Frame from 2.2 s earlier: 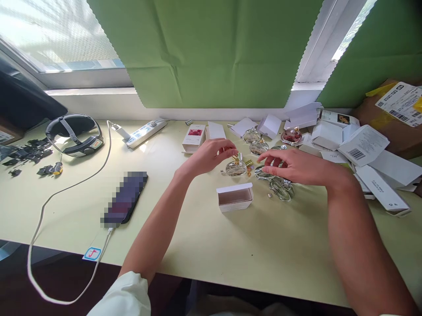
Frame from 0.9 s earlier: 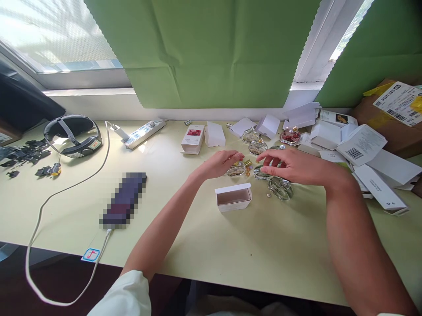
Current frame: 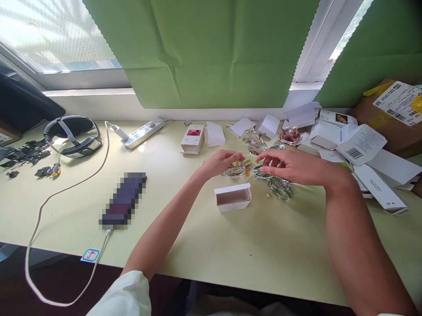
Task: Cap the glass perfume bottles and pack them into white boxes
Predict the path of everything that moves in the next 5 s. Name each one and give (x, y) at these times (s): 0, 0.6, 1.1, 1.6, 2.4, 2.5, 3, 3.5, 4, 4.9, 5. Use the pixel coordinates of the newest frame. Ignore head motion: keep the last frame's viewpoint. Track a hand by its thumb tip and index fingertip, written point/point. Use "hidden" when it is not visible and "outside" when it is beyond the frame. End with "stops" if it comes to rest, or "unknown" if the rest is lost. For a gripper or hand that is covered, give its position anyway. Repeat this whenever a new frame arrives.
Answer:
glass perfume bottle with gold cap: (235, 169) (235, 167) (240, 159) (268, 157) (234, 162) (235, 163) (234, 164) (230, 165) (230, 165) hidden hidden
small white perfume box: (233, 198) (233, 198) (233, 198) (233, 198) (232, 185) (232, 182) (234, 179) (231, 174) stops
left hand: (243, 153)/(244, 163) (233, 177)/(231, 165) (238, 165)/(237, 160) (230, 190)/(235, 168) (220, 163)/(232, 164) (221, 159)/(233, 160) (222, 161)/(234, 160) (223, 159)/(235, 158) (229, 175)/(239, 155) (231, 173)/(242, 159) (232, 173)/(242, 161)
right hand: (261, 168)/(256, 164) (260, 166)/(254, 162) (251, 166)/(247, 144) (269, 161)/(264, 154) (240, 171)/(241, 163) (241, 169)/(241, 161) (238, 171)/(231, 160) (235, 170)/(229, 160) (235, 170)/(230, 163) (241, 174)/(234, 171) (241, 174)/(236, 175)

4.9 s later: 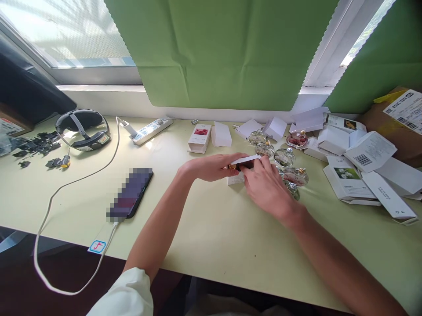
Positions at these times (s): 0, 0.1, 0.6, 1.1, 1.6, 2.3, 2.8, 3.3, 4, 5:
left hand: (240, 173)/(251, 160) (241, 172)/(250, 161) (240, 163)/(244, 157) (244, 163)/(242, 162) (241, 156)/(238, 162) (236, 161)/(242, 161) (236, 162)/(240, 160) (238, 167)/(244, 157) (238, 165)/(238, 165) (233, 156)/(238, 160)
right hand: (249, 174)/(241, 171) (249, 174)/(243, 175) (261, 157)/(255, 156) (256, 158)/(250, 159) (254, 160)/(249, 160) (248, 164)/(247, 168) (247, 161)/(249, 169) (247, 155)/(254, 168) (247, 156)/(253, 169) (247, 159)/(252, 170)

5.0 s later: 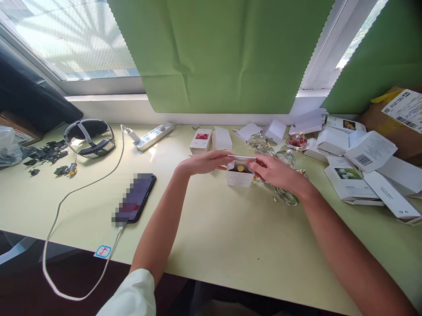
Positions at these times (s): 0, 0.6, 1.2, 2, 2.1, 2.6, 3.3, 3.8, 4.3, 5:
left hand: (234, 159)/(239, 163) (235, 169)/(239, 166) (233, 168)/(241, 164) (236, 168)/(242, 162) (236, 168)/(242, 162) (236, 167)/(242, 162) (237, 170)/(241, 163) (239, 171)/(242, 167) (238, 174)/(244, 168) (243, 173)/(242, 169)
right hand: (247, 163)/(253, 172) (247, 168)/(246, 170) (246, 163)/(241, 163) (246, 168)/(241, 165) (246, 168)/(241, 165) (246, 169)/(240, 164) (246, 170)/(238, 165) (246, 171)/(239, 166) stops

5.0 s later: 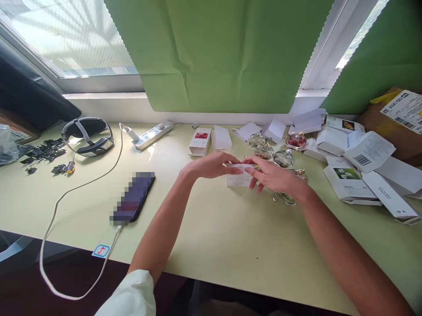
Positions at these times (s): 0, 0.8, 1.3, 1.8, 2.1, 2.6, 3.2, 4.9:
small white perfume box: (239, 176) (240, 176) (240, 176) (240, 176) (244, 175) (237, 180) (230, 180) hidden
left hand: (242, 172)/(241, 168) (241, 168)/(242, 167) (240, 167)/(239, 166) (239, 166)/(234, 161) (254, 183)/(234, 173) (233, 193)/(247, 169) (223, 189)/(241, 169) (247, 150)/(246, 134)
right hand: (245, 167)/(241, 167) (245, 167)/(241, 165) (247, 167)/(243, 163) (246, 167)/(243, 164) (243, 170)/(244, 164) (253, 162)/(250, 156) (307, 135)/(303, 130) (285, 157)/(287, 145)

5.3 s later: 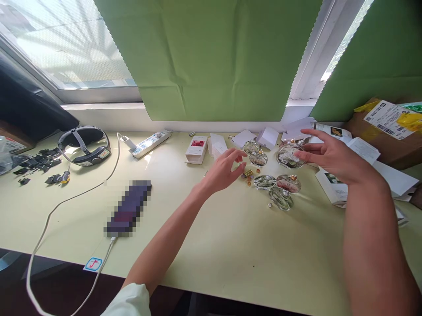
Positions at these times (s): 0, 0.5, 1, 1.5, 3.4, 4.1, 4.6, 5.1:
clear uncapped glass perfume bottle: (290, 155) (269, 178) (271, 175) (231, 203) stops
white box with white flower picture and barcode: (363, 150) (363, 150) (363, 150) (363, 150) (363, 150) (297, 168) (305, 159) (268, 151)
white box with printed text: (375, 200) (375, 200) (375, 200) (375, 200) (335, 168) (353, 153) stops
left hand: (245, 164)/(249, 158) (247, 166)/(249, 170) (247, 187)/(254, 183) (236, 166)/(241, 167) (251, 174)/(256, 174) (249, 174)/(254, 175) (249, 174)/(255, 174) (247, 151)/(243, 139)
right hand: (294, 153)/(299, 132) (274, 174)/(269, 144) (275, 174)/(272, 142) (235, 203)/(218, 195) (317, 154)/(326, 129) (291, 175)/(291, 153) (304, 161)/(305, 147) (278, 171)/(277, 170)

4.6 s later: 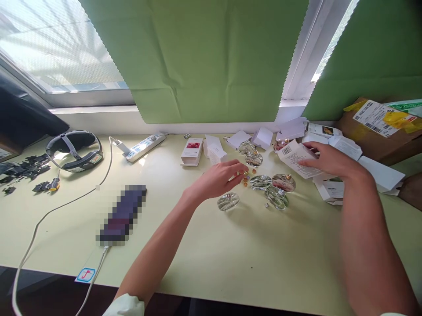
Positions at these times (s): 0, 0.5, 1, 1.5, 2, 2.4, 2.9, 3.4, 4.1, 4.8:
white box with white flower picture and barcode: (299, 159) (259, 153) (243, 149) (243, 150) (247, 152) (247, 152) (247, 154) (248, 155) (251, 161) (245, 153)
left hand: (244, 175)/(250, 175) (241, 153)/(237, 141) (227, 144)/(221, 134) (229, 145)/(226, 140) (230, 146)/(229, 140) (231, 146)/(230, 140) (233, 147)/(231, 141) (233, 147)/(234, 142) (237, 151)/(241, 146) (230, 145)/(230, 139)
right hand: (298, 160)/(299, 147) (272, 172)/(270, 171) (282, 156)/(266, 141) (273, 166)/(262, 143) (274, 166)/(264, 141) (273, 166)/(264, 142) (274, 168)/(264, 143) (276, 169)/(265, 143) (278, 177)/(263, 143) (264, 193)/(258, 138)

